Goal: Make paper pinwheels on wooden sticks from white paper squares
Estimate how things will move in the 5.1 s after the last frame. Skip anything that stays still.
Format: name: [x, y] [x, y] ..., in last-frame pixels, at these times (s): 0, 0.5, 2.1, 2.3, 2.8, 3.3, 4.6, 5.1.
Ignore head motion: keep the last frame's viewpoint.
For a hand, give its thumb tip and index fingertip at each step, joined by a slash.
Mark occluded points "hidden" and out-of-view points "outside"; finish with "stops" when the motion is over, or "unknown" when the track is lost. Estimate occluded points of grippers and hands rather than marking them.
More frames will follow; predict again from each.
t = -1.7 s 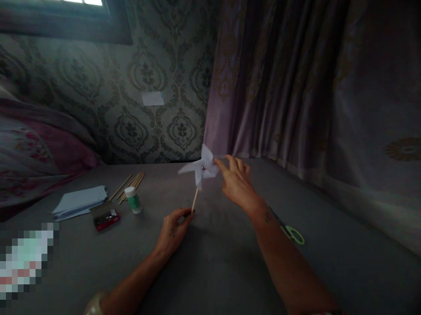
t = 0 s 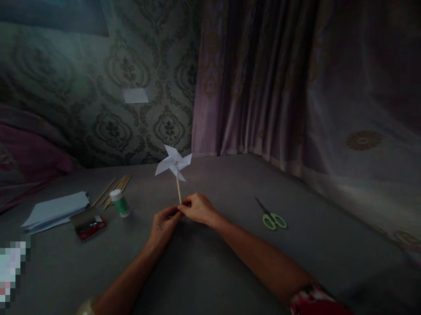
white paper pinwheel on wooden stick: [176, 165] [201, 157] [255, 157] [255, 158] [257, 157] [253, 157] [253, 158] [251, 161]
left hand: [184, 210]/[185, 209] [190, 212]/[188, 212] [187, 216]/[184, 214] [187, 216]/[185, 213] [188, 215]/[186, 213] [184, 217]/[182, 214] [185, 216]/[186, 214] [189, 218]/[190, 216]
right hand: [179, 207]/[180, 208] [206, 195]/[205, 195] [255, 171]/[258, 170] [258, 171]/[261, 170] [264, 179]/[263, 178] [264, 174]/[264, 176] [264, 173]/[265, 176] [266, 177]/[268, 177]

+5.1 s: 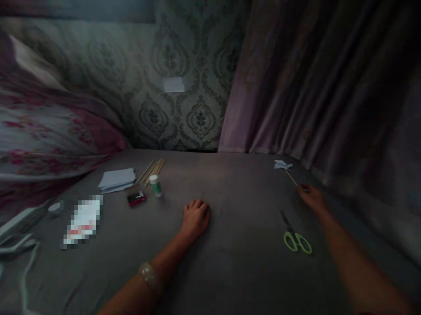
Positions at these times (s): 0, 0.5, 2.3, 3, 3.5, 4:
white paper square: [118, 179] [118, 179] [118, 179] [122, 177] [111, 175] [105, 150]
left hand: [208, 211]/[209, 208] [208, 217]/[207, 218] [133, 181]/[121, 182] [123, 183]/[121, 184] [114, 179]/[113, 179] [96, 161]/[99, 159]

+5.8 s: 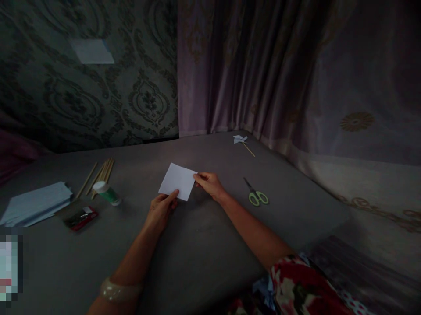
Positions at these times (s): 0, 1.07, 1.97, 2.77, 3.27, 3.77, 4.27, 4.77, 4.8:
white paper square: [178, 181] [164, 181] [147, 152] [159, 155] stops
green-handled scissors: [254, 192] [244, 191] [181, 169] [180, 180] stops
left hand: [180, 190]/[174, 197] [169, 189]/[163, 196] [159, 163]/[154, 170] [165, 164]/[164, 171] stops
right hand: [192, 175]/[192, 181] [246, 196]/[253, 200] [178, 170]/[182, 182] [174, 185]/[183, 195] [173, 184]/[184, 194] [174, 185]/[185, 194] [174, 183]/[185, 193] [172, 186]/[185, 193] [172, 186]/[185, 193]

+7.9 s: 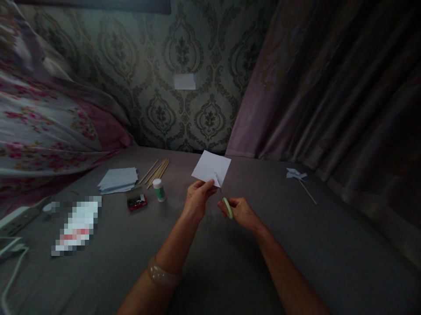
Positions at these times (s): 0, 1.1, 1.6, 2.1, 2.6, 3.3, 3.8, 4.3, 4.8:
white paper square: [211, 168] [211, 169] [211, 168] [211, 174] [233, 188] [210, 166] stops
green-handled scissors: [223, 197] [223, 197] [222, 200] [253, 185] [258, 182] [224, 201] stops
left hand: [217, 181]/[213, 183] [215, 180]/[211, 184] [214, 181]/[210, 184] [210, 184]/[208, 182] [226, 190]/[225, 191] [215, 179]/[208, 181] [214, 178]/[207, 182] stops
right hand: [216, 203]/[225, 215] [216, 203]/[224, 216] [214, 206]/[222, 218] [242, 187]/[241, 194] [246, 188]/[247, 191] [223, 202]/[222, 221] [221, 202]/[222, 220] stops

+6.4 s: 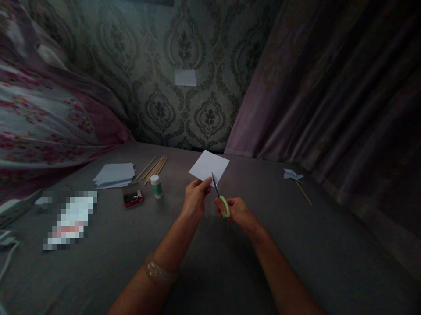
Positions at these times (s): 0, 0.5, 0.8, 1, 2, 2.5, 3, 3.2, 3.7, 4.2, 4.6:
white paper square: [209, 167] [209, 167] [205, 166] [212, 171] [234, 175] [215, 163] [226, 165] [229, 168] [209, 158] stops
green-handled scissors: [219, 196] [219, 196] [220, 208] [253, 181] [263, 179] [247, 184] [247, 182] [249, 183] [224, 201] [223, 199] [223, 198]
left hand: [214, 178]/[208, 184] [214, 179]/[209, 183] [206, 176]/[201, 179] [208, 178]/[205, 177] [231, 188]/[225, 190] [222, 181]/[215, 186] [228, 186]/[223, 188] [230, 186]/[225, 189] [213, 175]/[208, 178] [215, 177]/[211, 178] [216, 177]/[212, 179]
right hand: [212, 199]/[218, 213] [211, 200]/[216, 214] [218, 212]/[219, 223] [242, 186]/[239, 192] [249, 182]/[253, 188] [240, 184]/[240, 196] [233, 186]/[233, 191] [235, 186]/[235, 192] [218, 206]/[218, 216] [216, 202]/[218, 215] [215, 201]/[219, 215]

